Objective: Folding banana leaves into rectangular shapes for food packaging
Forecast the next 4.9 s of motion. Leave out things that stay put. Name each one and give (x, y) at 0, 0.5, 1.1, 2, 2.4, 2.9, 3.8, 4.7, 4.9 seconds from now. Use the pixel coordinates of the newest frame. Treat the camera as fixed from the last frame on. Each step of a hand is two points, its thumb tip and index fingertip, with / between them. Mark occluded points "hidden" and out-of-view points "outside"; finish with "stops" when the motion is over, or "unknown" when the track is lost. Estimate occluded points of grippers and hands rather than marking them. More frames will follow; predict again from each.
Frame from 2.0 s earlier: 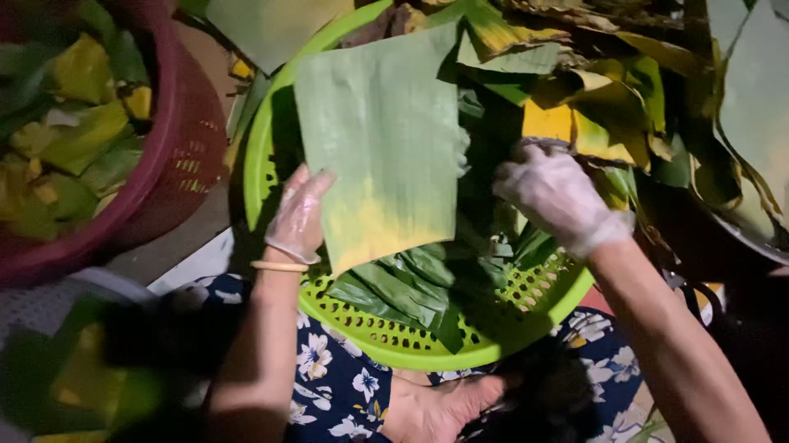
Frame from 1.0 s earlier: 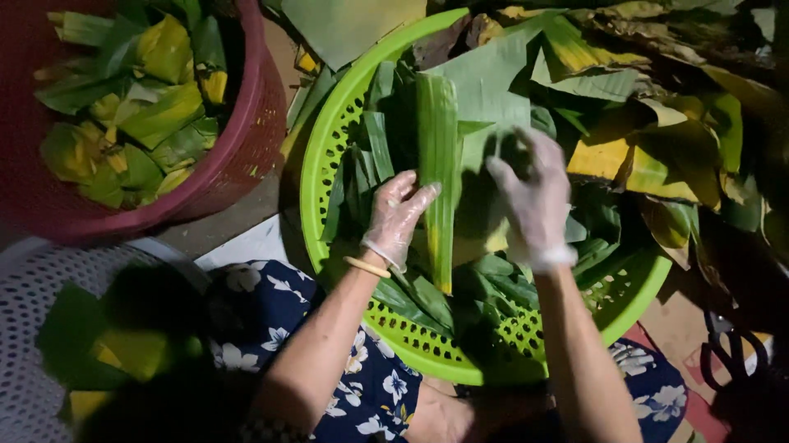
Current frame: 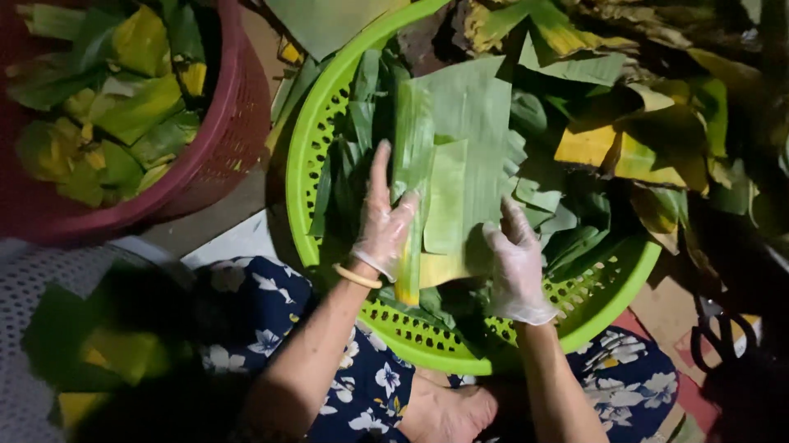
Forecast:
green banana leaf with a yellow end: (454, 172) (446, 180) (450, 175) (483, 200) (449, 197) (492, 295) (528, 318) (504, 356) (513, 349)
small green banana leaf strips: (444, 197) (444, 200) (443, 205) (457, 222) hidden hidden hidden hidden hidden
left hand: (415, 188)/(383, 139) (432, 203)/(437, 165) (424, 193)/(430, 171) (450, 217)/(453, 189) (455, 213)/(446, 179) (486, 323)/(512, 259) (509, 369)/(528, 319) (487, 363)/(506, 272) (494, 390)/(528, 307)
right hand: (482, 228)/(508, 194) (435, 232)/(458, 181) (444, 235)/(466, 190) (546, 166)/(555, 146) (453, 221)/(485, 182) (600, 228)/(603, 224) (552, 293)/(535, 283) (558, 376)/(595, 307) (545, 312)/(527, 292)

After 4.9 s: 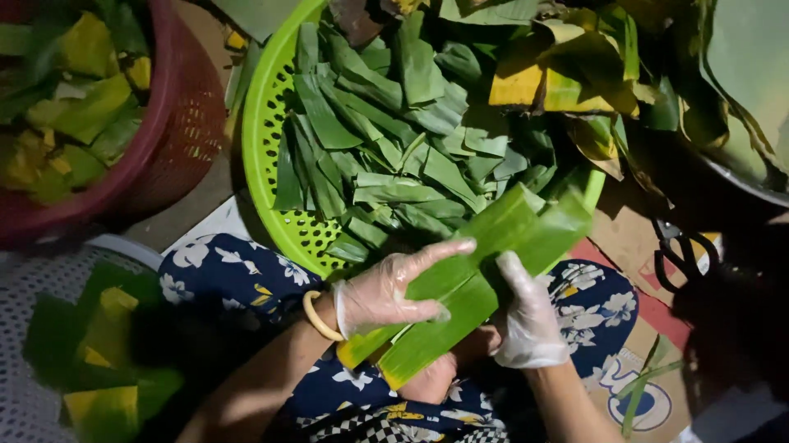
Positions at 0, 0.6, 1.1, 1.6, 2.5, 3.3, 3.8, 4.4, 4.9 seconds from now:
green banana leaf with a yellow end: (466, 283) (431, 269) (520, 151) (482, 222) (483, 196) (476, 208) (341, 203) (289, 252) (226, 311)
pale tapered banana leaf with a yellow edge: hidden hidden hidden hidden hidden hidden outside (777, 31) (775, 39)
left hand: (449, 319)/(471, 240) (434, 275)/(469, 170) (482, 163)/(480, 170) (504, 215)/(508, 193) (450, 149)/(454, 159) (463, 181)/(454, 165) (412, 233)/(410, 238) (522, 346)/(511, 296) (501, 340)/(508, 276)
right hand: (492, 245)/(481, 234) (455, 314)/(439, 236) (523, 179)/(550, 164) (545, 200)/(500, 156) (509, 206)/(527, 192) (481, 189)/(498, 172) (568, 172)/(569, 140) (725, 118)/(724, 108) (717, 105)/(717, 121)

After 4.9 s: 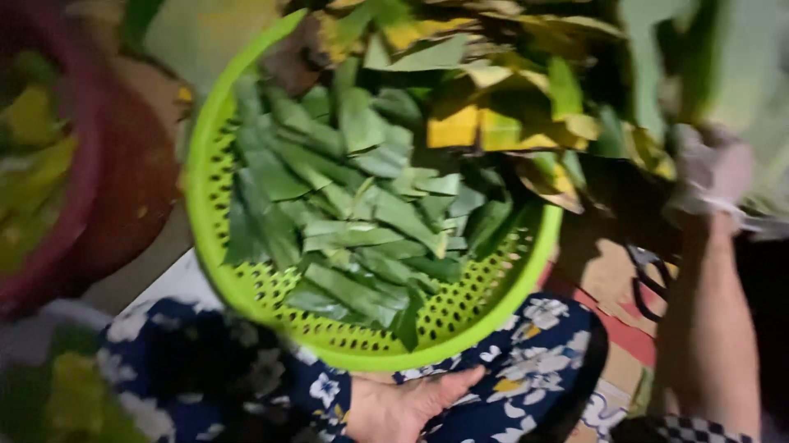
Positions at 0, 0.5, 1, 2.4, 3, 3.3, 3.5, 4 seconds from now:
green banana leaf with a yellow end: (181, 373) outside stops
pale tapered banana leaf with a yellow edge: (727, 62) (655, 100) (316, 239) (333, 226) (254, 191) stops
pair of light green banana leaf strips: (432, 185) (432, 185) (432, 185) hidden (431, 193) (431, 215) (474, 211) hidden
yellow and green streaked banana leaf: hidden hidden hidden (728, 118) (728, 118) (728, 118) (728, 118) (745, 135)
left hand: (448, 409)/(460, 331) outside/(456, 383) (269, 252)/(219, 212) (275, 205)/(263, 164) (364, 227)/(354, 190) (401, 244)/(399, 212) (494, 216)/(502, 202) (695, 67)/(687, 81)
right hand: (681, 127)/(684, 142) (663, 180)/(641, 199) (414, 227)/(429, 197) (447, 163)/(463, 160) (452, 201)/(468, 180) (436, 216)/(446, 207) (431, 203)/(458, 194) (438, 220)/(446, 207)

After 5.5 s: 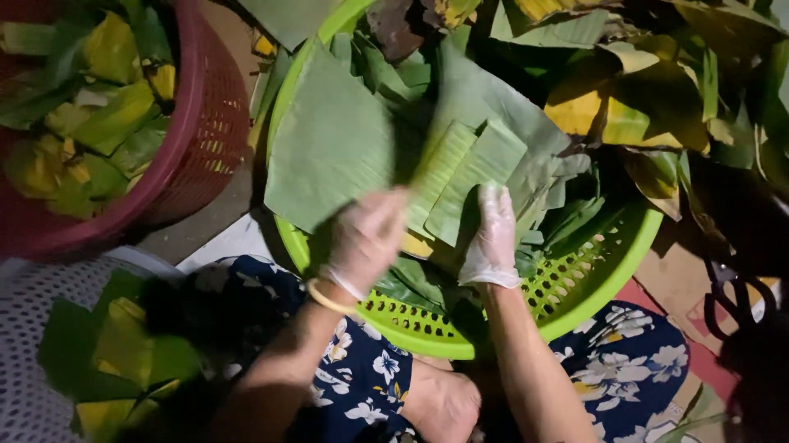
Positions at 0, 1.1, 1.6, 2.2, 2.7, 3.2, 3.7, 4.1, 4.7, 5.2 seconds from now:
pair of light green banana leaf strips: (462, 178) hidden hidden hidden (447, 174) (420, 171) (379, 185) (392, 185) hidden hidden
yellow and green streaked banana leaf: (493, 148) (444, 172) (431, 163) (428, 168) (424, 169) (400, 163) (398, 178) (379, 182) (446, 208) (481, 306)
long torn banana leaf scrap: hidden hidden (507, 169) (747, 242) (696, 290) stops
left hand: (404, 219)/(416, 194) (440, 196)/(428, 183) (420, 186)/(408, 176) (418, 196)/(407, 179) (353, 169)/(359, 167) (348, 177)/(352, 168) (323, 211)/(316, 194) (362, 189)/(345, 179) (457, 235)/(431, 214) (517, 346)/(500, 294)
right hand: (489, 198)/(502, 188) (508, 180)/(544, 149) (489, 231)/(527, 178) (502, 222)/(523, 189) (449, 193)/(457, 181) (423, 195)/(428, 181) (395, 196)/(396, 187) (420, 204)/(439, 169) (459, 281)/(486, 230) (635, 255)/(631, 228)

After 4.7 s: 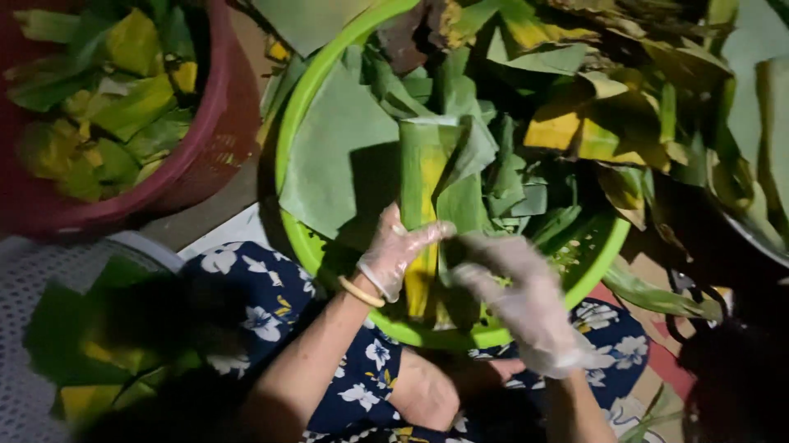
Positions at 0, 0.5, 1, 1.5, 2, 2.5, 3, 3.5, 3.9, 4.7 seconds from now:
yellow and green streaked banana leaf: (441, 209) (482, 300) (474, 351) (439, 361) (472, 262) (487, 313) (491, 293) (525, 234) (484, 262) (474, 260)
left hand: (452, 232)/(428, 213) (504, 327)/(490, 284) (502, 358)/(502, 304) (479, 342)/(505, 281) (468, 270)/(480, 250) (489, 316)/(493, 297) (495, 262)/(490, 227) (475, 277)/(479, 279) (461, 261)/(452, 247) (428, 236)/(464, 230)
right hand: (453, 271)/(480, 226) (608, 250)/(604, 227) (524, 326)/(504, 292) (486, 373)/(477, 318) (518, 302)/(512, 290) (505, 329)/(496, 273) (514, 271)/(520, 255) (573, 225)/(548, 234) (497, 245)/(499, 243) (501, 249)/(518, 233)

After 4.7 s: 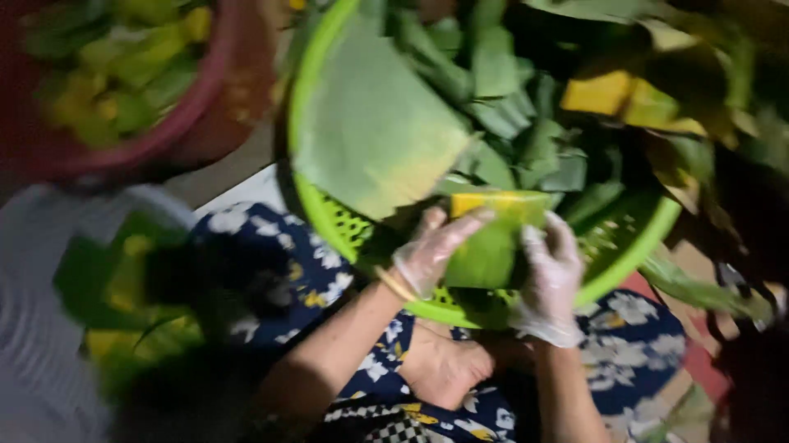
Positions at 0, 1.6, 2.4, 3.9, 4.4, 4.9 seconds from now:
large square green banana leaf: hidden (500, 119) (420, 115) (466, 109) (449, 112) (472, 238)
left hand: (446, 209)/(485, 205) (412, 193)/(441, 212) (355, 126)/(350, 106) (421, 153)/(407, 136) (428, 163)/(413, 132) (468, 240)/(482, 165)
right hand: (525, 226)/(545, 210) (480, 242)/(482, 224) (563, 170)/(577, 172) (428, 157)/(462, 143) (430, 206)/(436, 171) (521, 220)/(538, 184)

